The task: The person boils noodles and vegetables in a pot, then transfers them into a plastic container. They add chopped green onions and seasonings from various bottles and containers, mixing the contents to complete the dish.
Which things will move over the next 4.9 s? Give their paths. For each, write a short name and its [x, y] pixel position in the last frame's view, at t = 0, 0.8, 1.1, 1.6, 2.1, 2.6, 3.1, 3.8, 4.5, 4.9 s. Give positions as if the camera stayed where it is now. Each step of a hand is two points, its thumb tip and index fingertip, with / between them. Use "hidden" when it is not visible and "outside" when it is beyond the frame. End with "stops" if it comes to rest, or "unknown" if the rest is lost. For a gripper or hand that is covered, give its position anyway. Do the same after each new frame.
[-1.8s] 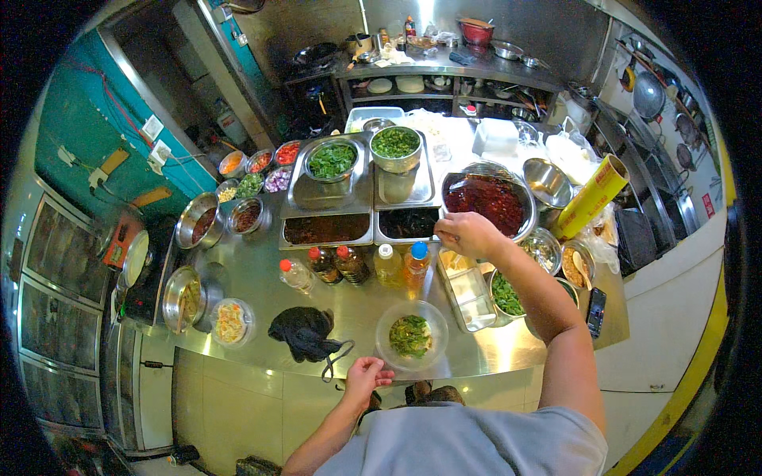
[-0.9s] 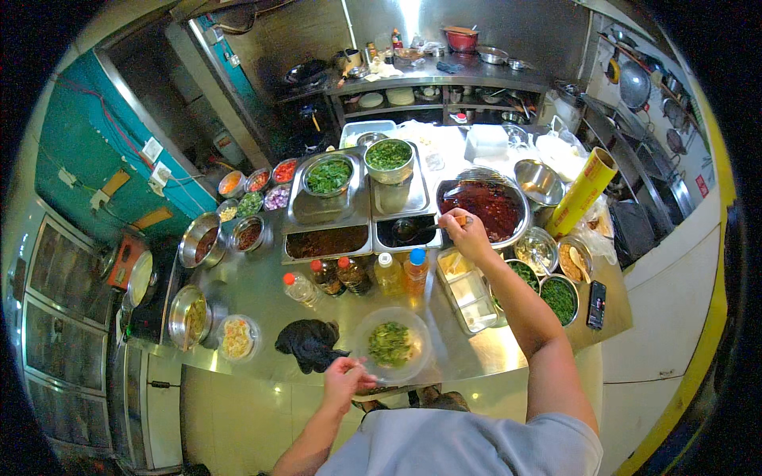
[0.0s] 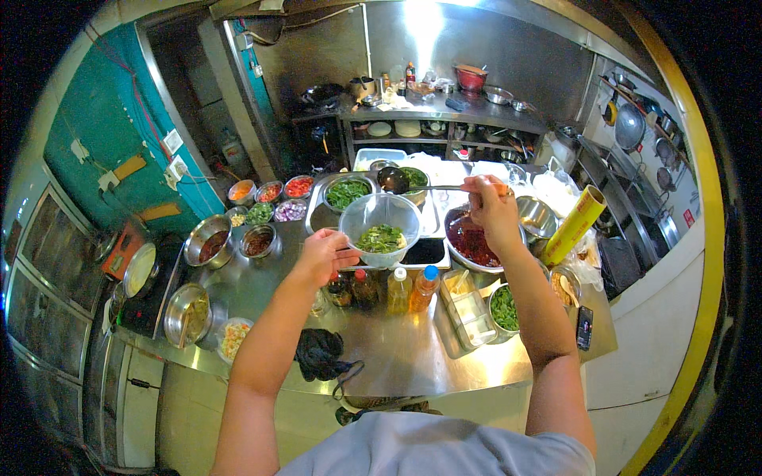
clear plastic container of greens: [380, 231] [231, 322] [231, 325] [226, 331] [224, 325] [226, 322] [229, 320] [237, 310] [276, 252] [266, 253]
metal ladle with wooden handle: [423, 187] [405, 239] [349, 255] [341, 255] [336, 256] [333, 255] [330, 248] [327, 234] [277, 230] [270, 242]
left hand: [344, 237]/[342, 236] [214, 359]/[210, 356] [212, 360]/[208, 358] [206, 365]/[203, 363] [204, 358]/[201, 357] [205, 355]/[202, 353] [209, 352]/[205, 352] [213, 342]/[210, 339] [249, 265]/[247, 266] [242, 267]/[241, 268]
right hand: [477, 179]/[465, 185] [437, 255]/[433, 251] [367, 264]/[364, 259] [362, 255]/[363, 255] [336, 250]/[343, 253] [355, 231]/[353, 237] [361, 227]/[356, 231] [360, 222]/[355, 228] [313, 239]/[307, 236] [311, 277]/[298, 270]

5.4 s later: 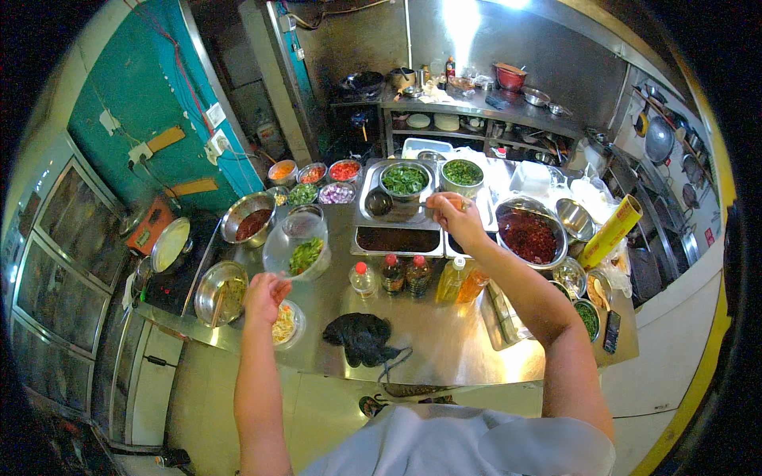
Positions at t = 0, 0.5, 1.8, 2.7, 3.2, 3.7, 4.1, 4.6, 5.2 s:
clear plastic container of greens: [298, 248] [285, 307] [328, 327] [417, 196] [356, 235] [232, 316] [192, 363] [186, 384] [188, 416]
metal ladle with wooden handle: [399, 203] [420, 241] [414, 248] stops
left hand: [270, 274]/[270, 274] [266, 344]/[263, 343] [307, 365]/[303, 366] [391, 203]/[386, 206] [323, 249]/[322, 251] [215, 343]/[213, 343] [178, 393]/[177, 393] [173, 410]/[171, 409] [174, 443]/[174, 445]
right hand: [435, 199]/[428, 204] [419, 232]/[422, 238] [437, 182]/[447, 175] [400, 184]/[406, 184] [352, 230]/[345, 222] [231, 266]/[230, 267] [262, 225]/[286, 213] [317, 384]/[314, 386] [350, 415]/[354, 414]

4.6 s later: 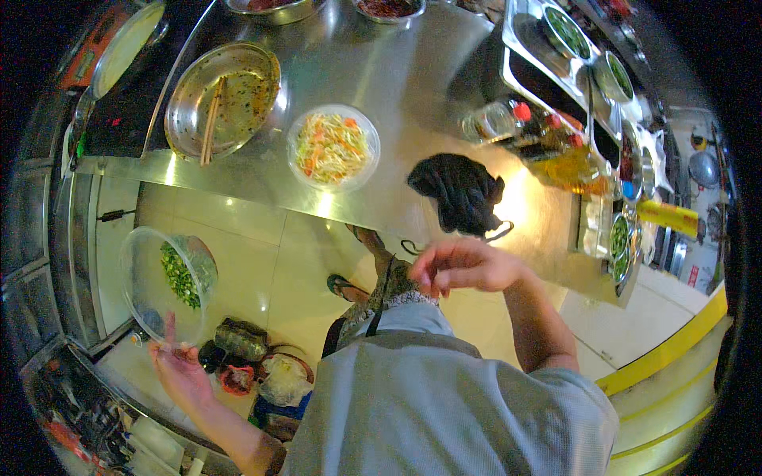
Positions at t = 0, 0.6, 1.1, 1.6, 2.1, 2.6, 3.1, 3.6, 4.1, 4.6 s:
clear plastic container of greens: [169, 283] [186, 338] [179, 335] [191, 349] [148, 309] [107, 265] [98, 256] [109, 248] [102, 168] [114, 161]
metal chili sauce spoon: hidden hidden hidden hidden hidden hidden [301, 1] [301, 1] [301, 1] outside
left hand: [163, 342]/[161, 341] [181, 390]/[183, 393] [171, 385]/[175, 383] [194, 397]/[190, 398] [154, 359]/[151, 360] [111, 323]/[109, 324] [99, 307]/[95, 306] [104, 292]/[101, 291] [87, 229]/[82, 228] [95, 218]/[90, 216]
right hand: [440, 282]/[423, 277] [382, 270]/[382, 267] [419, 224]/[406, 227] [351, 302]/[354, 285] [331, 248]/[338, 246] [328, 257]/[328, 264] [300, 256]/[301, 256] [317, 287]/[311, 276] outside outside

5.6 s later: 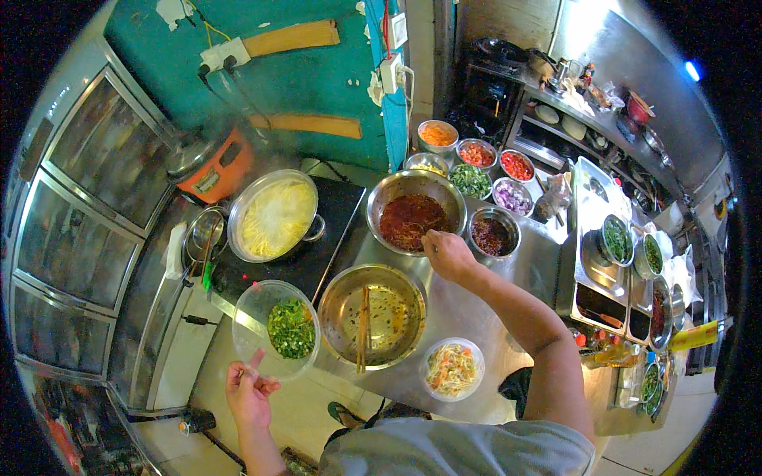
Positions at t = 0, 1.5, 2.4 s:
clear plastic container of greens: [276, 330] [344, 243] [353, 249]
metal chili sauce spoon: [418, 232] [411, 239] [429, 220]
left hand: [251, 370]/[246, 368] [306, 273]/[302, 273] [318, 272]/[311, 273]
right hand: [425, 240]/[431, 247] [424, 243]/[428, 248] [462, 203]/[458, 220]

